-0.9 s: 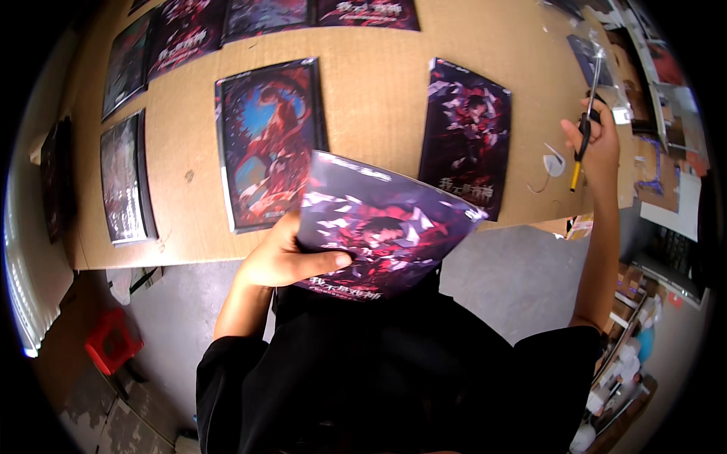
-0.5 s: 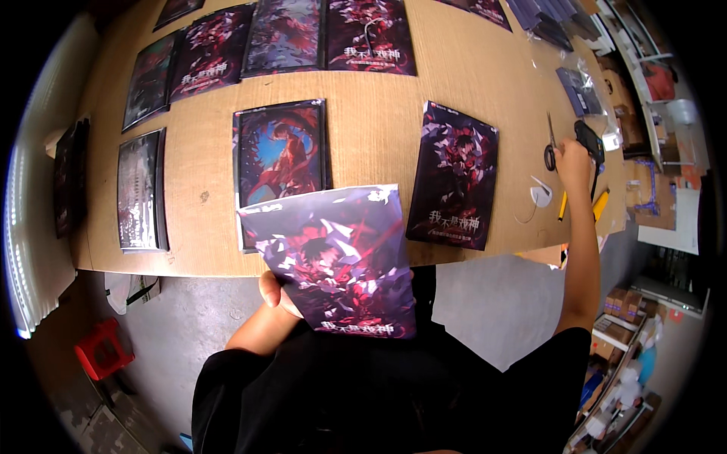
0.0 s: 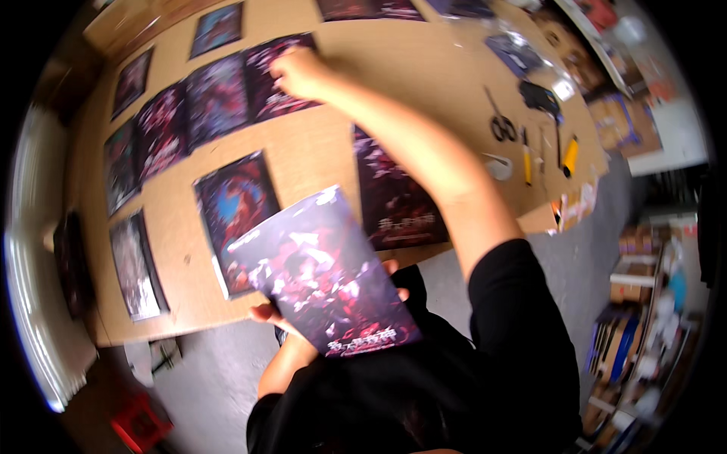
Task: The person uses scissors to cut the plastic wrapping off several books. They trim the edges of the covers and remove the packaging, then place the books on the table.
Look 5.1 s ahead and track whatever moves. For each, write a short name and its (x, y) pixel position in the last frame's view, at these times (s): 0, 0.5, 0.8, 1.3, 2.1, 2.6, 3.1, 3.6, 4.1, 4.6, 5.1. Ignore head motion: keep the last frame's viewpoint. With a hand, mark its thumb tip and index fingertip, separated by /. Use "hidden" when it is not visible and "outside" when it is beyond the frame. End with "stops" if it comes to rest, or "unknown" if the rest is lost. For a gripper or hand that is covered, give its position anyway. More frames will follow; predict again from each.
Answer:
purple printed card pouch: (324, 278) (336, 275) (322, 284) (372, 316) (358, 307) (366, 294) (369, 282) (361, 288) (355, 299) (324, 293) (167, 137)
red and green art card in clear sleeve: hidden hidden hidden (352, 315) (317, 205) (326, 194) (348, 178) (338, 179) (294, 198) hidden hidden
thin trimmed wrapper strip: (413, 70) (503, 80) hidden hidden hidden hidden hidden hidden hidden hidden hidden
left hand: (295, 260)/(349, 242) (331, 246)/(388, 240) (305, 261)/(375, 251) (289, 319)/(372, 278) (292, 349)/(388, 276) (298, 318)/(395, 277) (305, 327)/(398, 272) (302, 333)/(387, 278) (281, 341)/(376, 276) (249, 314)/(349, 248) (161, 299)/(173, 254)
right hand: (276, 82)/(278, 71) (512, 82)/(514, 82) (553, 119)/(559, 115) (392, 266)/(366, 253) (317, 138)/(319, 145) (353, 137)/(340, 124) (376, 123)/(362, 111) (361, 117)/(348, 106) (322, 116)/(301, 107) (313, 225)/(298, 215) (173, 70)/(174, 58)

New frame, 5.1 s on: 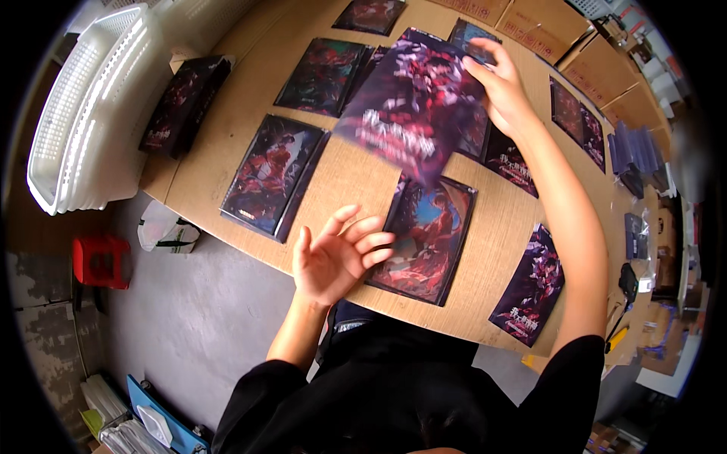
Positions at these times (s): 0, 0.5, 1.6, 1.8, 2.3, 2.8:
purple printed card pouch: (411, 104) (389, 92) stops
purple printed card pouch: (530, 285) (530, 285) (538, 288) (538, 288) (536, 296) (544, 314)
left hand: (301, 231)/(354, 206) (313, 250)/(352, 221) (447, 309)/(467, 293) (483, 325)/(498, 305) (491, 332)/(504, 314) (501, 327)/(521, 300)
right hand: (463, 63)/(462, 51) (424, 57)/(431, 45) (549, 253)/(558, 246) (551, 253)/(559, 244) (571, 252)/(571, 249) (574, 262)/(571, 263)

